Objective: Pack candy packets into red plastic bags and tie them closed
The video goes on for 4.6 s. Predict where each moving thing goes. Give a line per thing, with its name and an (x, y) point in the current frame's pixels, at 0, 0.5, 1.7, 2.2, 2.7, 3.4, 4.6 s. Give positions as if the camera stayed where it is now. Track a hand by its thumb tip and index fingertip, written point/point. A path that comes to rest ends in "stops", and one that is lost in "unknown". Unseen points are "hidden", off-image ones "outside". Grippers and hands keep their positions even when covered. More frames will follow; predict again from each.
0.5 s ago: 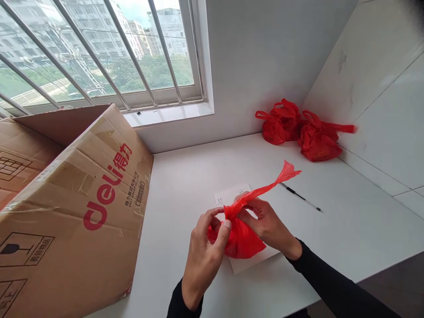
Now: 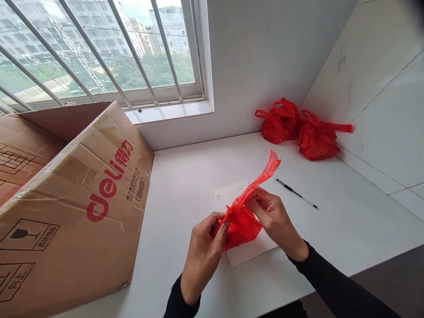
red plastic bag of candy: (240, 226) (240, 228) (235, 226) (228, 223) (223, 224) (212, 233) (243, 253)
left hand: (230, 219)/(233, 220) (230, 222)/(235, 227) (205, 231)/(207, 237) (190, 225)/(193, 222) (185, 216)/(189, 215) (176, 217)/(186, 214) (235, 261)/(249, 255)
right hand: (245, 197)/(244, 209) (259, 189)/(259, 202) unknown

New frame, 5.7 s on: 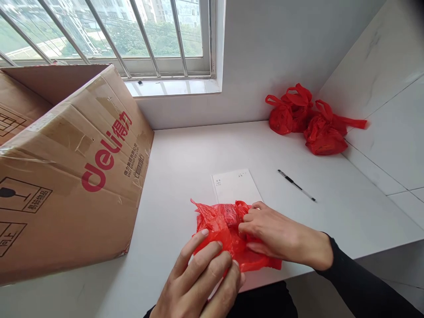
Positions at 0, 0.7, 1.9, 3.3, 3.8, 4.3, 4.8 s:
red plastic bag of candy: (231, 235) (229, 214) (225, 227) (224, 226) (225, 224) (233, 225) (235, 219)
left hand: (226, 268)/(238, 274) (224, 234)/(229, 239) (207, 234)/(208, 249) (209, 225)/(207, 241) (203, 228)/(219, 224) (219, 234)/(222, 244) (216, 229)/(235, 219)
right hand: (252, 243)/(255, 244) (245, 207)/(237, 200) (244, 234)/(249, 241) (236, 223)/(239, 230) (242, 226)/(244, 236) (253, 227)/(255, 238) (261, 229)/(255, 231)

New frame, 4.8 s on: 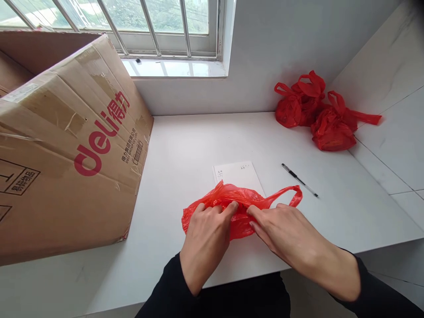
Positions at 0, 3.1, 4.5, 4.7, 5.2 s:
red plastic bag of candy: (235, 210) (227, 248) (234, 211) (240, 211) (238, 217)
left hand: (216, 219)/(235, 211) (245, 256)/(235, 238) (192, 208)/(202, 191) (188, 201)/(212, 217) (213, 216)/(216, 211)
right hand: (262, 221)/(255, 223) (231, 187)/(217, 185) (254, 170)/(254, 176) (256, 165)/(250, 165) (257, 180)/(247, 182)

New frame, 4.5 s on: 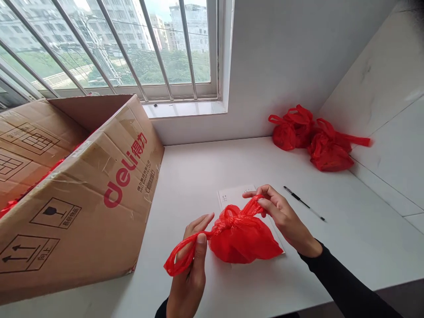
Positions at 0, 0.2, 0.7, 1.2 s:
red plastic bag of candy: (242, 238) (247, 239) (247, 246) (239, 246)
left hand: (203, 236)/(211, 218) (200, 229)/(222, 246) (222, 244)/(226, 239) (249, 251)/(251, 226)
right hand: (258, 197)/(259, 203) (259, 193)/(254, 193) (262, 206)/(253, 208) (255, 240)/(241, 220)

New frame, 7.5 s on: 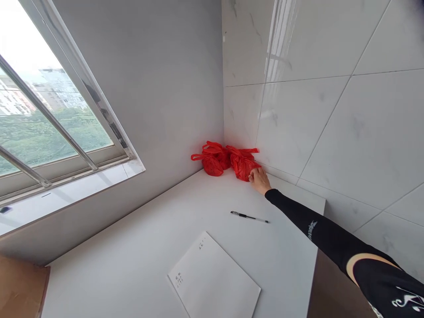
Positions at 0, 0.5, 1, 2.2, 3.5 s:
red plastic bag of candy: (246, 168) (245, 171) (220, 233) outside outside
right hand: (248, 176)/(250, 172) (247, 165)/(249, 163) (230, 214)/(229, 212) outside outside

